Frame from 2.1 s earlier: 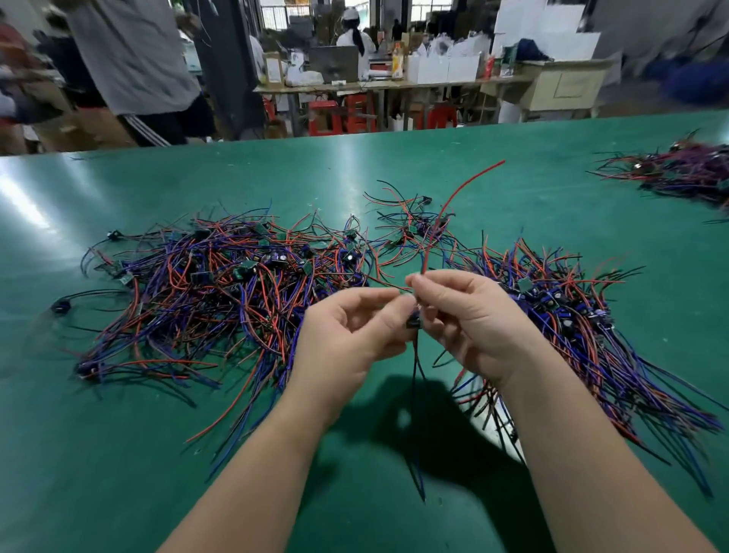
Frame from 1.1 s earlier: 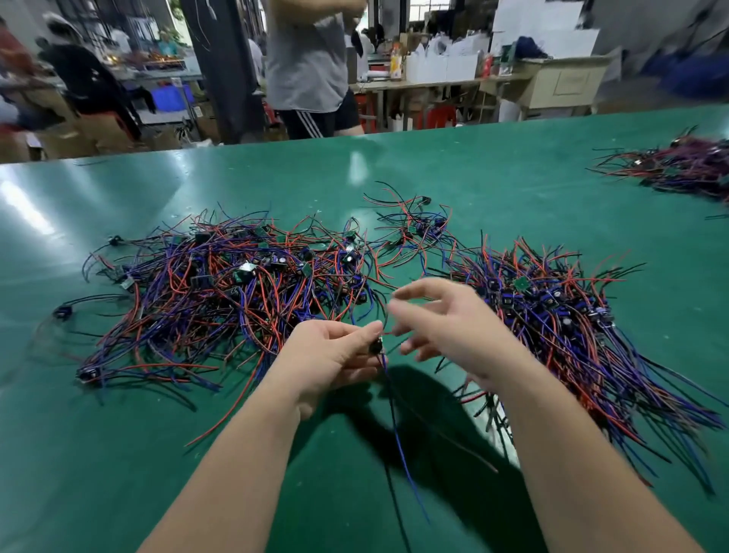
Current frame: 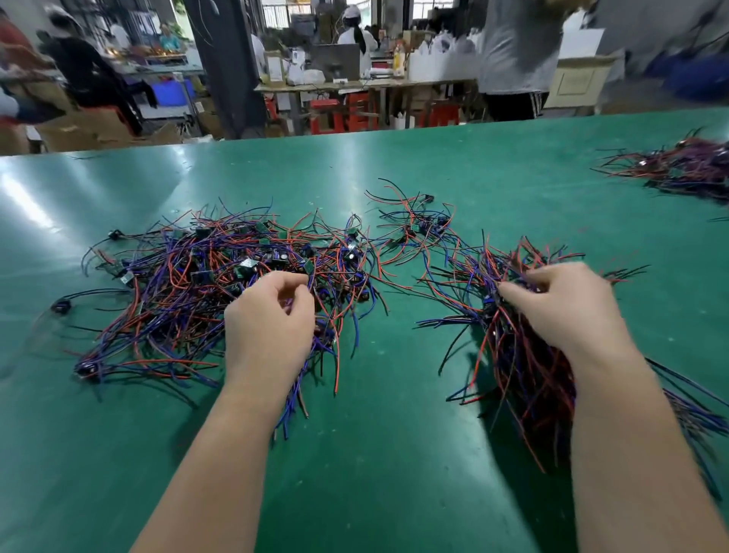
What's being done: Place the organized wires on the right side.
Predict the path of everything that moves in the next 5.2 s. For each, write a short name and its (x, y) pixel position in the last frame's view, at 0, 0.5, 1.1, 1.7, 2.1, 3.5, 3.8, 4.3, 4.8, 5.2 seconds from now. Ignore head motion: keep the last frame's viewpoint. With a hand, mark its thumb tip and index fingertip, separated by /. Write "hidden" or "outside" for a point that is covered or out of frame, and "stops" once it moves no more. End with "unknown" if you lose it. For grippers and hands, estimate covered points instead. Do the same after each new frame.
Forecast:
small circuit module with red, black and blue wires: hidden hidden (406, 271) (353, 299) (380, 331) (407, 306) (384, 286) (438, 314) (415, 364) (418, 411)
left hand: (301, 285)/(311, 280) (317, 302)/(309, 328) (379, 281)/(395, 334) (348, 273)/(375, 274) (415, 340)/(355, 306) (402, 311)/(407, 292) (402, 303)/(378, 284) (419, 332)/(426, 311) (422, 355)/(414, 348) (431, 396)/(438, 396)
right hand: (504, 280)/(523, 283) (446, 281)/(444, 262) (394, 282)/(377, 307) (403, 264)/(380, 328) (386, 325)/(389, 325) (424, 307)/(423, 283) (405, 286)/(395, 283) (427, 279)/(417, 280) (430, 275)/(436, 288) (460, 258)/(470, 265)

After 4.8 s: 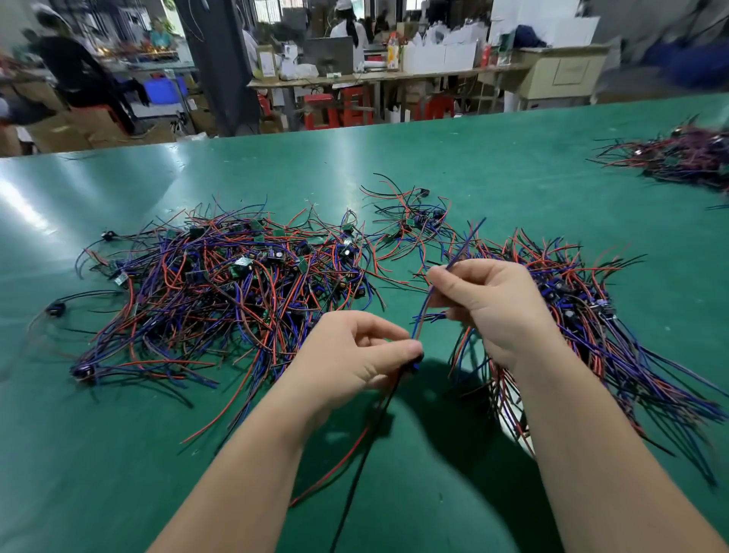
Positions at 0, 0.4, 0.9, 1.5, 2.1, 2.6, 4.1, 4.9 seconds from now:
small circuit module with red, black and blue wires: (412, 360) (416, 407) (411, 376) (473, 255) hidden hidden hidden hidden
small circuit module with red, black and blue wires: hidden hidden hidden hidden hidden (435, 255) (396, 360) (360, 294)
left hand: (420, 351)/(411, 344) (429, 392)/(436, 392) (424, 360)/(415, 366) (322, 285)/(329, 280) (278, 292)/(283, 304) (385, 294)/(384, 324) (413, 373)/(409, 364) (352, 301)/(356, 285)
right hand: (426, 270)/(432, 284) (456, 253)/(466, 260) (461, 243)/(457, 259) (459, 261)/(451, 245) (449, 264)/(438, 254) (394, 271)/(383, 290) (409, 278)/(409, 290) (404, 303)/(408, 287)

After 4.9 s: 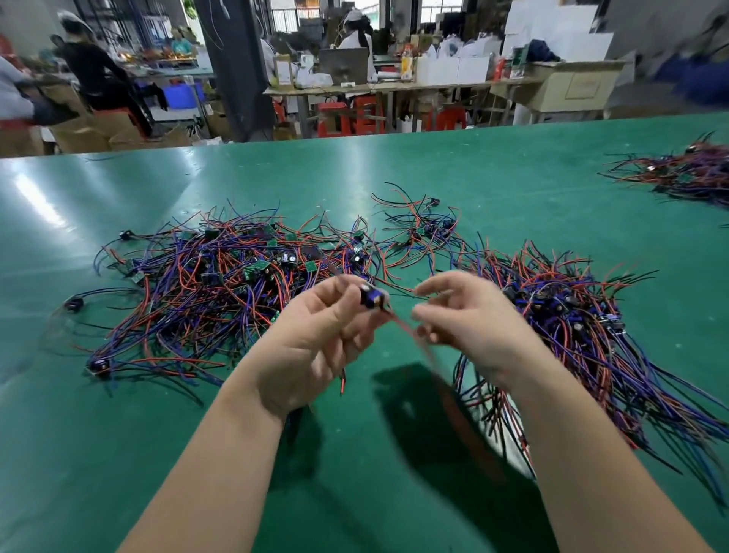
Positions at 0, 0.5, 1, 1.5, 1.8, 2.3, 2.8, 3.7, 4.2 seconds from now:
small circuit module with red, black and blue wires: (372, 299) (394, 290) (403, 363) (388, 376) (383, 331) (510, 254) hidden hidden hidden
small circuit module with red, black and blue wires: hidden hidden hidden hidden hidden hidden hidden (347, 296) (319, 279)
left hand: (365, 305)/(367, 290) (405, 316)/(391, 308) (417, 359)/(411, 360) (407, 363)/(397, 368) (385, 316)/(390, 328) (327, 296)/(331, 278) (282, 296)/(288, 314) (337, 316)/(354, 318) (313, 274)/(321, 286)
right hand: (413, 310)/(417, 294) (398, 275)/(385, 287) (401, 296)/(406, 307) (517, 240)/(526, 215) (364, 341)/(369, 317) (498, 256)/(502, 243) (465, 272)/(459, 260) (382, 342)/(365, 331) (396, 354)/(353, 351)

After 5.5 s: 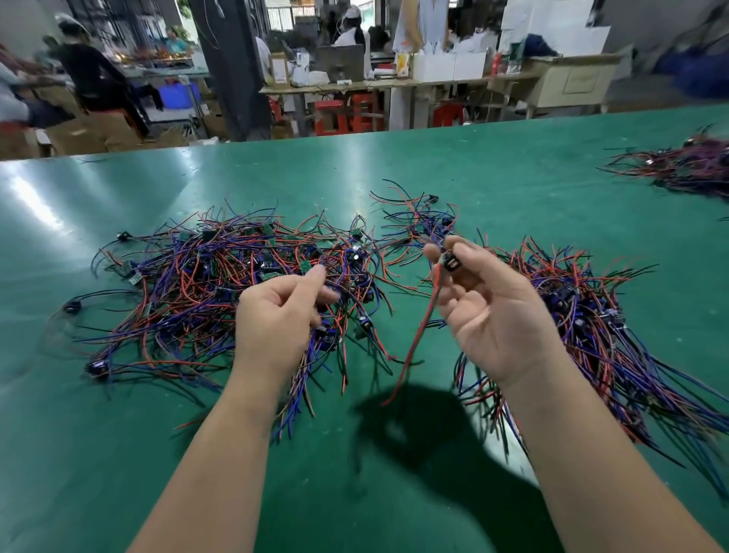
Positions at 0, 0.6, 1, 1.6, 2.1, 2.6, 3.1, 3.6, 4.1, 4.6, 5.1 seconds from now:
small circuit module with red, black and blue wires: (449, 261) (413, 322) (408, 322) (433, 390) (430, 411) (364, 282) (415, 314) (431, 391) (373, 298) (395, 283) (534, 281)
left hand: (321, 262)/(335, 293) (416, 333)/(420, 330) (414, 334)/(413, 336) (431, 403)/(425, 406) (433, 421)/(464, 410) (385, 285)/(358, 281) (414, 310)/(414, 306) (448, 412)/(424, 413) (384, 287)/(382, 306) (370, 281)/(412, 295) (387, 322)/(383, 326)
right hand: (455, 253)/(450, 242) (388, 292)/(386, 315) (406, 308)/(414, 307) (441, 259)/(446, 271) (474, 232)/(456, 257) (381, 305)/(370, 301) (410, 282)/(403, 287) (442, 257)/(442, 264) (446, 247)/(449, 246) (393, 296)/(399, 286) (525, 274)/(534, 266)

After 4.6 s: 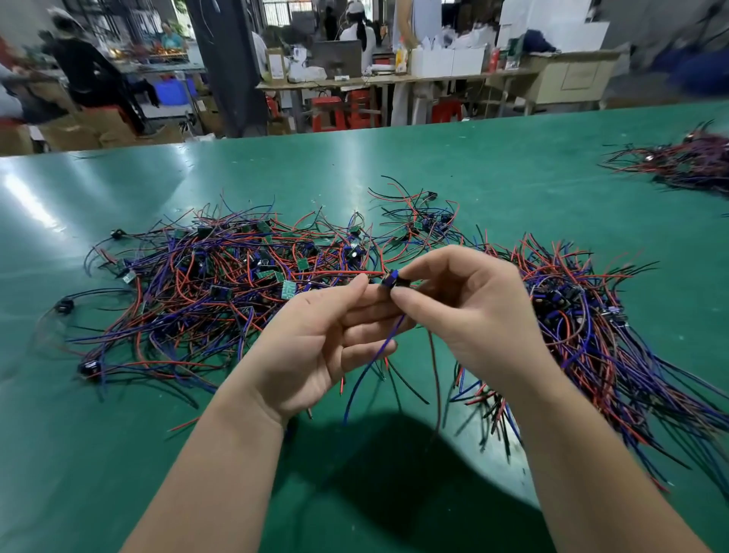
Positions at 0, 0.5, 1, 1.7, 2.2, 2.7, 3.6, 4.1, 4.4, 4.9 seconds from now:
small circuit module with red, black and blue wires: (393, 280) (534, 278) hidden hidden hidden hidden hidden hidden hidden hidden
small circuit module with red, black and blue wires: hidden hidden (401, 338) (349, 301) (373, 307) (398, 314) (427, 405) (355, 279) (357, 271) (397, 295)
left hand: (368, 278)/(410, 292) (385, 320)/(381, 324) (409, 326)/(392, 352) (368, 273)/(385, 283) unknown
right hand: (391, 294)/(398, 283) (525, 270)/(534, 263) (389, 299)/(387, 307) (404, 262)/(399, 308) unknown

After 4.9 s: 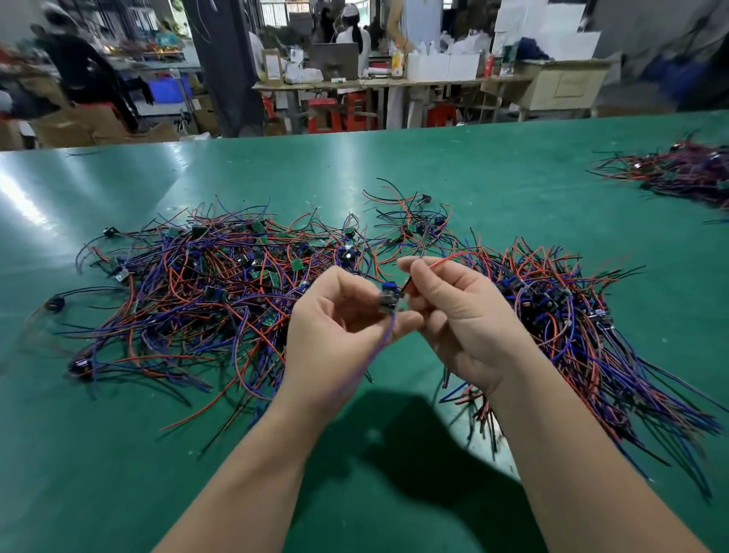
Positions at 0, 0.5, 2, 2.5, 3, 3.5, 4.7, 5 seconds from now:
small circuit module with red, black and blue wires: (390, 296) (409, 324) (392, 287) (531, 286) hidden hidden hidden hidden
small circuit module with red, black and blue wires: (300, 310) (300, 310) hidden (303, 308) (311, 278) (324, 263) (450, 389) (436, 401)
left hand: (419, 323)/(375, 305) (414, 321)/(416, 321) (353, 280)/(387, 294) (310, 311)/(302, 283) (322, 276)/(308, 250) (314, 259)/(315, 259) (460, 398)/(455, 397) (439, 414)/(437, 406)
right hand: (412, 270)/(398, 266) (401, 300)/(401, 281) (386, 294)/(388, 278) (520, 287)/(535, 269) (416, 285)/(403, 277) (404, 296)/(380, 281) (479, 242)/(481, 244) (493, 238)/(499, 260)

